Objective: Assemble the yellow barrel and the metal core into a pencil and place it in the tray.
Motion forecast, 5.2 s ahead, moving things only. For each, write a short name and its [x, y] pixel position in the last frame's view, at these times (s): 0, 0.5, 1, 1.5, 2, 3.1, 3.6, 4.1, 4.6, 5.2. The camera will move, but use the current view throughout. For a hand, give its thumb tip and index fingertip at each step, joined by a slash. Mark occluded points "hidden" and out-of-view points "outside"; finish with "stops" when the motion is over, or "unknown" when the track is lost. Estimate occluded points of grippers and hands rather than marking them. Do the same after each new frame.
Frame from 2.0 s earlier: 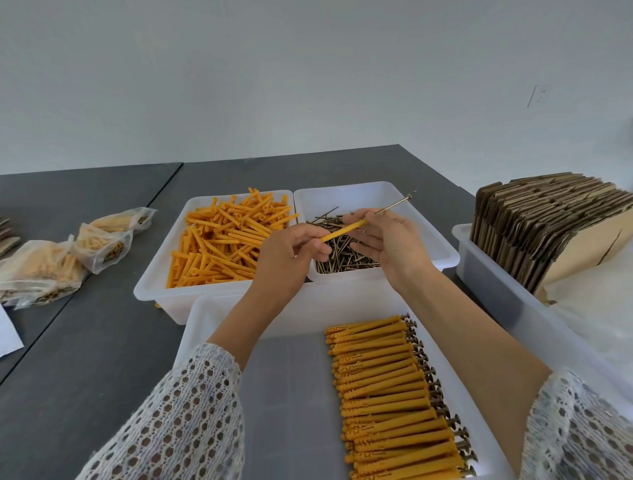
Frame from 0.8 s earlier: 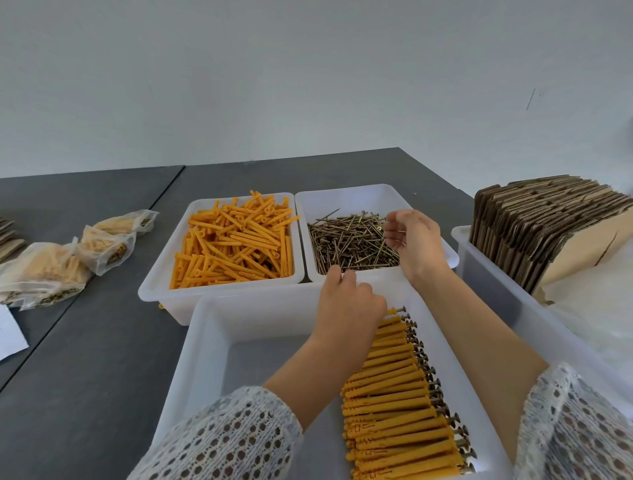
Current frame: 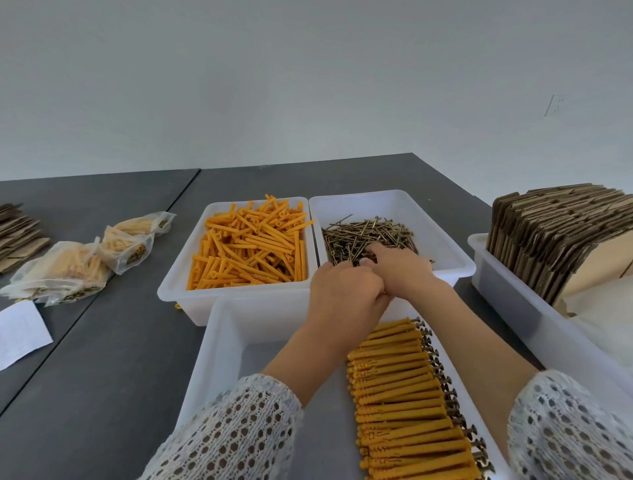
yellow plastic barrel: hidden hidden hidden hidden [314, 246] [339, 232] [345, 237] [372, 251] [403, 323] hidden
long metal screw: hidden hidden [399, 230] [394, 229] [373, 223] [401, 224] [390, 222] [382, 233] [414, 320] hidden
left hand: [390, 290]/[376, 304] [314, 261]/[301, 263] [297, 264]/[294, 274] [291, 269]/[291, 284] [308, 240]/[316, 240] [310, 232]/[324, 228] [324, 241]/[334, 236] [368, 260]/[368, 261] [392, 324]/[388, 322] [403, 324]/[402, 323]
right hand: [366, 256]/[369, 254] [373, 263]/[383, 279] [405, 233]/[388, 224] [400, 229]/[386, 221] [370, 228]/[359, 221] [398, 224]/[424, 214] [384, 224]/[406, 212] [408, 214]/[384, 215] [431, 232]/[411, 222] [426, 231]/[406, 223]

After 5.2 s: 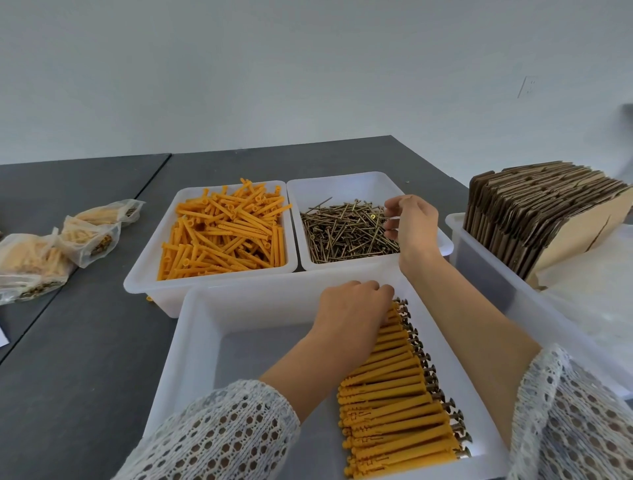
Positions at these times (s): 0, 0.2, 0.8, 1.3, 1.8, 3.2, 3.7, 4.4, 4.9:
yellow plastic barrel: hidden hidden hidden hidden hidden [273, 236] [301, 232] [312, 229] [393, 301]
long metal screw: hidden hidden hidden hidden hidden hidden [346, 213] [322, 214] [406, 298]
left hand: [384, 305]/[383, 304] [389, 306]/[387, 303] [427, 359]/[395, 296] [433, 357]/[401, 296] [442, 338]/[426, 291] [276, 239]/[280, 230] [303, 231]/[310, 238] [313, 231]/[317, 232] [402, 291]/[395, 289]
right hand: [406, 211]/[386, 203] [406, 210]/[386, 204] [402, 212]/[380, 208] [395, 212]/[375, 211] [382, 214]/[362, 218] [353, 245]/[346, 250] [378, 203]/[375, 200] [339, 198]/[324, 199] [421, 206]/[400, 205]

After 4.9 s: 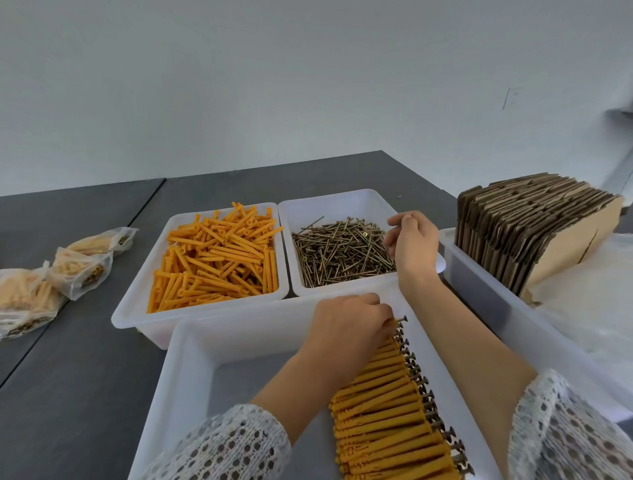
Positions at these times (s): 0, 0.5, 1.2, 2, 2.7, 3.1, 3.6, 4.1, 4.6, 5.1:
yellow plastic barrel: hidden hidden hidden hidden [307, 255] [293, 222] [319, 238] [322, 252] [354, 266] [387, 329]
long metal screw: hidden hidden hidden hidden [357, 226] [360, 227] [364, 224] [361, 231] [369, 251] [395, 325]
left hand: [396, 314]/[389, 310] [391, 327]/[375, 323] [281, 257]/[279, 259] [245, 267]/[251, 268] [301, 256]/[305, 251] [280, 228]/[295, 230] [309, 237]/[299, 250] [313, 250]/[304, 263] [348, 273]/[331, 289] [389, 342]/[372, 334]
right hand: [411, 224]/[389, 225] [406, 228]/[383, 226] [346, 266]/[355, 285] [346, 258]/[349, 271] [384, 213]/[371, 220] [387, 213]/[374, 221] [390, 209]/[376, 217] [393, 210]/[379, 217] [399, 206]/[364, 228] [403, 215]/[375, 228]

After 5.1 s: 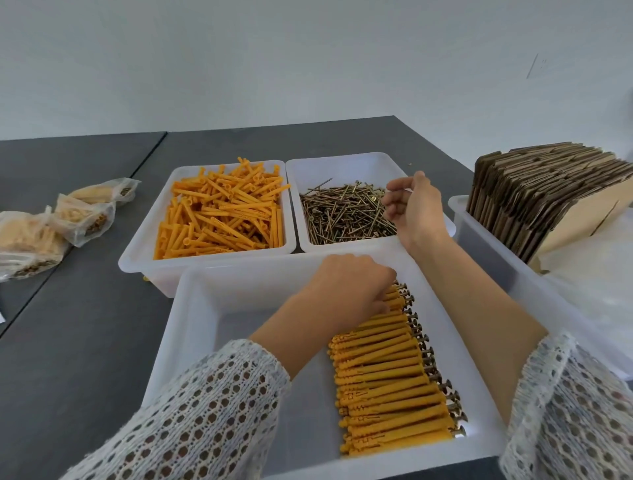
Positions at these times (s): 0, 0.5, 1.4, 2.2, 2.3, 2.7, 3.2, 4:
yellow plastic barrel: hidden hidden [274, 216] [296, 208] [296, 208] [339, 214] hidden hidden
long metal screw: hidden hidden hidden [331, 202] [332, 203] [354, 205] hidden hidden
left hand: [392, 301]/[376, 292] [385, 259]/[365, 271] [258, 216]/[276, 206] [291, 205]/[295, 202] [291, 205]/[295, 203] [340, 215]/[342, 215] [379, 246]/[373, 259] [271, 238]/[262, 252]
right hand: [417, 177]/[387, 188] [361, 206]/[358, 220] [358, 232]/[361, 245] [366, 193]/[351, 197] [365, 194]/[351, 198] [385, 163]/[366, 161] [378, 198]/[369, 208] [358, 199]/[364, 222]

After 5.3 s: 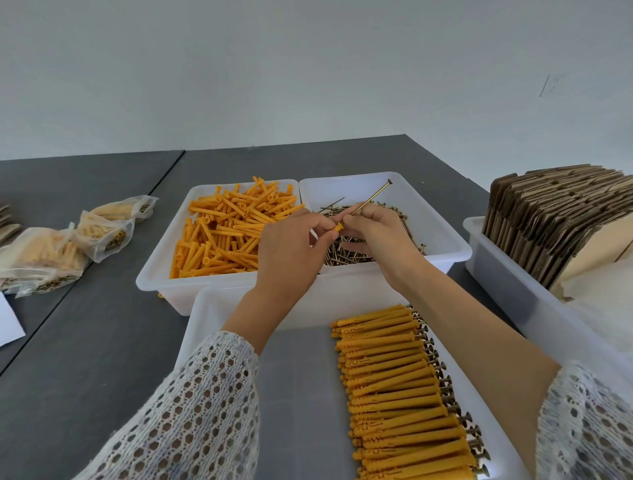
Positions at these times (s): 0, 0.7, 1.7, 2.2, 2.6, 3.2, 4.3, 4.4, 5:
yellow plastic barrel: [336, 229] [346, 215] [412, 340] hidden hidden hidden hidden hidden hidden
long metal screw: [368, 201] [364, 168] [435, 339] hidden hidden hidden hidden hidden hidden
yellow plastic barrel: hidden hidden hidden hidden hidden [297, 218] [332, 257] [332, 257] [336, 272]
long metal screw: hidden hidden hidden hidden [362, 239] [369, 198] [346, 177] [342, 179] [349, 233]
left hand: [335, 229]/[336, 228] [345, 212]/[352, 203] [431, 338]/[420, 332] [299, 227]/[310, 235] [287, 254]/[295, 249] [294, 232]/[289, 226] [343, 225]/[324, 240] [344, 225]/[322, 239] [362, 234]/[337, 254]
right hand: [347, 219]/[335, 220] [354, 200]/[322, 199] [363, 248]/[368, 261] [369, 250]/[376, 267] [376, 232]/[357, 229] [370, 207]/[363, 189] [371, 200]/[346, 167] [370, 200]/[341, 174] [435, 166]/[416, 106]

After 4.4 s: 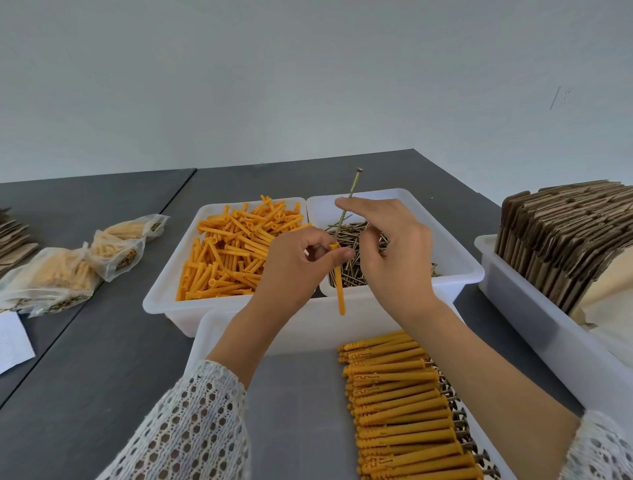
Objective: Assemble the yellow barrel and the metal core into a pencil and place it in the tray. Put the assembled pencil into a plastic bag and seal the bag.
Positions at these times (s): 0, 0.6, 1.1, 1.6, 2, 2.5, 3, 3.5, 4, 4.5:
yellow plastic barrel: [338, 280] [342, 296] hidden hidden hidden hidden hidden hidden hidden hidden
long metal screw: [347, 202] [355, 255] [452, 359] hidden hidden hidden hidden hidden hidden hidden
clear plastic bag: hidden hidden hidden outside outside outside outside outside [403, 386] [298, 370]
left hand: [350, 248]/[328, 262] [369, 256]/[343, 277] [468, 379]/[439, 360] [463, 431]/[431, 337] [491, 393]/[451, 309] [611, 412]/[608, 398] outside outside [369, 314]/[391, 308] [266, 322]/[253, 260]
right hand: [376, 223]/[346, 197] [442, 189]/[421, 130] outside outside outside outside outside outside [493, 341]/[486, 331] [344, 344]/[341, 350]

